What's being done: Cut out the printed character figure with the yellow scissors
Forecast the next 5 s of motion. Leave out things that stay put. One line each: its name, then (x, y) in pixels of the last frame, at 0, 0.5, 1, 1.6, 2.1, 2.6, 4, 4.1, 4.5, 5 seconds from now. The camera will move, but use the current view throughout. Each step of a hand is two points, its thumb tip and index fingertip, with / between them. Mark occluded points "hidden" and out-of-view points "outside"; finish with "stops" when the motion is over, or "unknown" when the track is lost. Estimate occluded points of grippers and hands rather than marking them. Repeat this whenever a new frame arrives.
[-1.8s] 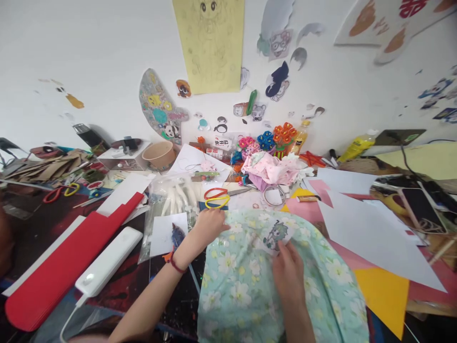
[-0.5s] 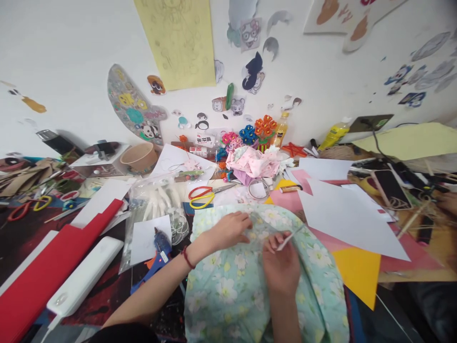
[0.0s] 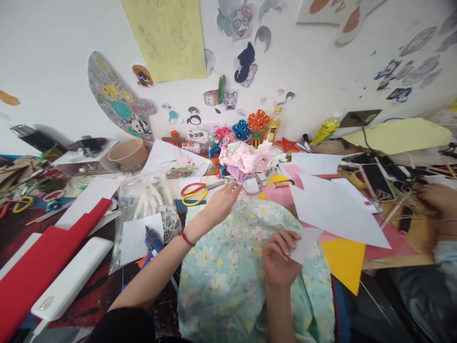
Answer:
printed character card: (304, 244) (303, 242) (300, 241) (302, 244) (314, 264) (297, 255) (234, 243) (226, 241) (237, 253) (216, 277)
left hand: (246, 208)/(247, 197) (250, 232)/(248, 229) (245, 258)/(235, 244) (231, 201)/(229, 192) (238, 229)/(237, 219) (240, 217)/(239, 208) (209, 245)/(205, 237) (207, 244)/(204, 237) (196, 236)/(196, 242) (202, 239)/(204, 239)
right hand: (297, 243)/(299, 240) (295, 241)/(297, 238) (293, 240)/(295, 237) (296, 242)/(298, 241) (311, 264)/(308, 261) (294, 252)/(292, 252) (237, 238)/(228, 235) (235, 238)/(228, 234) (243, 245)/(241, 241) (218, 259)/(217, 270)

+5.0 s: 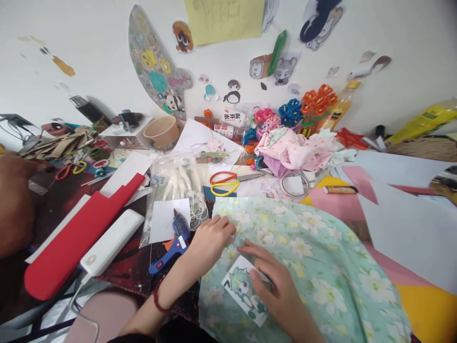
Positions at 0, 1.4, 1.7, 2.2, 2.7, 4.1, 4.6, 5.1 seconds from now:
printed character card: (246, 290) (249, 289) (251, 291) (253, 290) (254, 291) (250, 282) (255, 286) (270, 292)
left hand: (229, 235)/(231, 237) (222, 232)/(226, 236) (231, 235)/(230, 235) (225, 233)/(228, 235) (231, 234)/(233, 239) (205, 229)/(210, 238) (219, 199)/(222, 207) (255, 191)/(253, 184)
right hand: (250, 269)/(248, 281) (254, 270)/(247, 276) (254, 270)/(246, 275) (255, 271)/(249, 279) (256, 271)/(251, 280) (254, 263)/(252, 275) (253, 262)/(260, 279) (264, 263)/(273, 281)

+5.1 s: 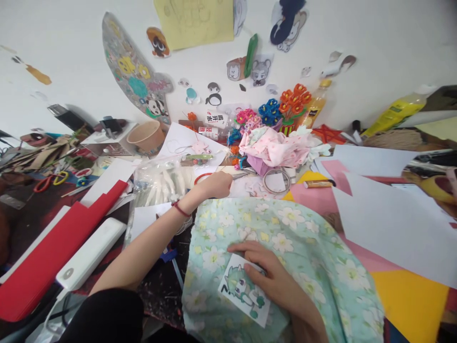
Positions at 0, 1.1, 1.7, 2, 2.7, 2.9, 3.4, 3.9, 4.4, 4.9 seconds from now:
printed character card: (245, 291) (245, 288) (244, 286) (245, 285) (244, 285) (244, 284) (245, 256) stops
left hand: (237, 191)/(236, 184) (234, 186)/(233, 178) (237, 184)/(235, 177) (234, 185)/(234, 177) (230, 196)/(231, 188) (229, 190)/(231, 184) (232, 180)/(232, 172) (228, 185)/(229, 174) (231, 195)/(233, 185) (228, 198)/(230, 189)
right hand: (242, 262)/(250, 279) (241, 262)/(245, 279) (241, 260)/(240, 276) (240, 261)/(240, 276) (241, 260)/(242, 276) (241, 260)/(242, 276) (248, 238)/(253, 245) (235, 185)/(236, 189) (232, 187)/(232, 183) (236, 186)/(236, 186)

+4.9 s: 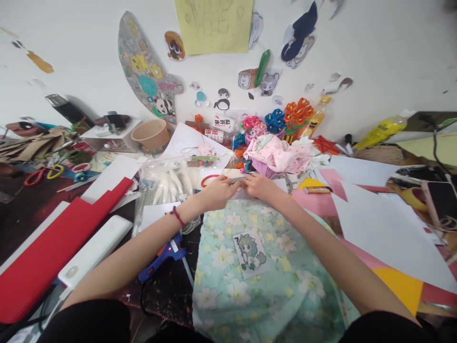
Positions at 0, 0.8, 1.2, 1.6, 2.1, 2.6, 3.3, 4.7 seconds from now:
blue hot glue gun: (171, 250) (171, 250) (171, 250) (172, 243) (117, 238) (133, 212) (148, 212) (164, 217)
small white paper square: (157, 217) (157, 217) (157, 217) (157, 217) (97, 208) (121, 190) (132, 192) (153, 201)
left hand: (235, 200)/(236, 191) (228, 231)/(237, 234) (148, 253)/(153, 248) (155, 273)/(155, 264) (105, 265)/(93, 259) (123, 238)/(117, 232) (136, 236)/(131, 230) (230, 256)/(235, 246)
right hand: (242, 189)/(242, 189) (205, 254)/(170, 230) (299, 255)/(288, 230) (252, 260)/(251, 240) (251, 260)/(249, 240) (173, 246)/(165, 224) (162, 259)/(164, 234) (251, 252)/(249, 235)

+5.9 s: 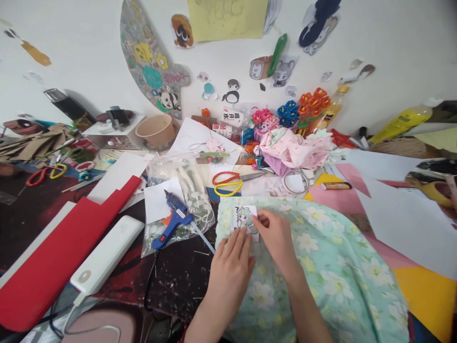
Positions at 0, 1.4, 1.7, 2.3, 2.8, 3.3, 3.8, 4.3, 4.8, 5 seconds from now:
printed character card: (246, 223) (349, 272) (355, 273) (344, 266) stops
mint green floral fabric: (303, 272) (305, 287) (309, 294) (308, 288) (312, 292) (312, 292) (312, 292) (312, 292) (312, 292) (313, 297)
left hand: (250, 253)/(255, 237) (279, 313)/(282, 295) (280, 322)/(282, 307) (265, 242)/(263, 245) (257, 218)/(258, 215) (249, 221)/(248, 227) (252, 274)/(254, 272) (252, 276)/(254, 280) (262, 199)/(269, 189) (282, 315)/(283, 257)
right hand: (250, 214)/(252, 219) (364, 266)/(365, 270) (367, 267)/(368, 273) (310, 277)/(304, 264) (301, 285)/(295, 274) (294, 301)/(288, 294) (289, 294)/(280, 281) (290, 293)/(281, 282) (297, 305)/(289, 298) (304, 302)/(301, 309)

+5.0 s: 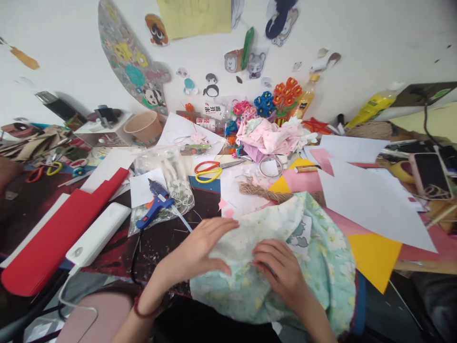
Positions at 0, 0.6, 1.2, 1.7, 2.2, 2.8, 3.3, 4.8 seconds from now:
printed character card: (301, 234) (291, 232) (283, 236) (216, 203) (217, 203) (285, 266) (262, 248) hidden
mint green floral fabric: (275, 262) (265, 255) (265, 255) (264, 252) (266, 250) (269, 256) (269, 263) outside
left hand: (237, 269)/(242, 225) (220, 188)/(216, 184) (214, 183)/(212, 183) (204, 181)/(211, 181) (204, 185)/(212, 190) (241, 269)/(255, 260) (241, 316)/(251, 310) unknown
right hand: (258, 260)/(255, 266) (282, 233)/(292, 224) (286, 228)/(298, 212) (219, 195)/(223, 194) (222, 197)/(224, 197) (285, 238)/(273, 226) (264, 235)/(267, 235) unknown

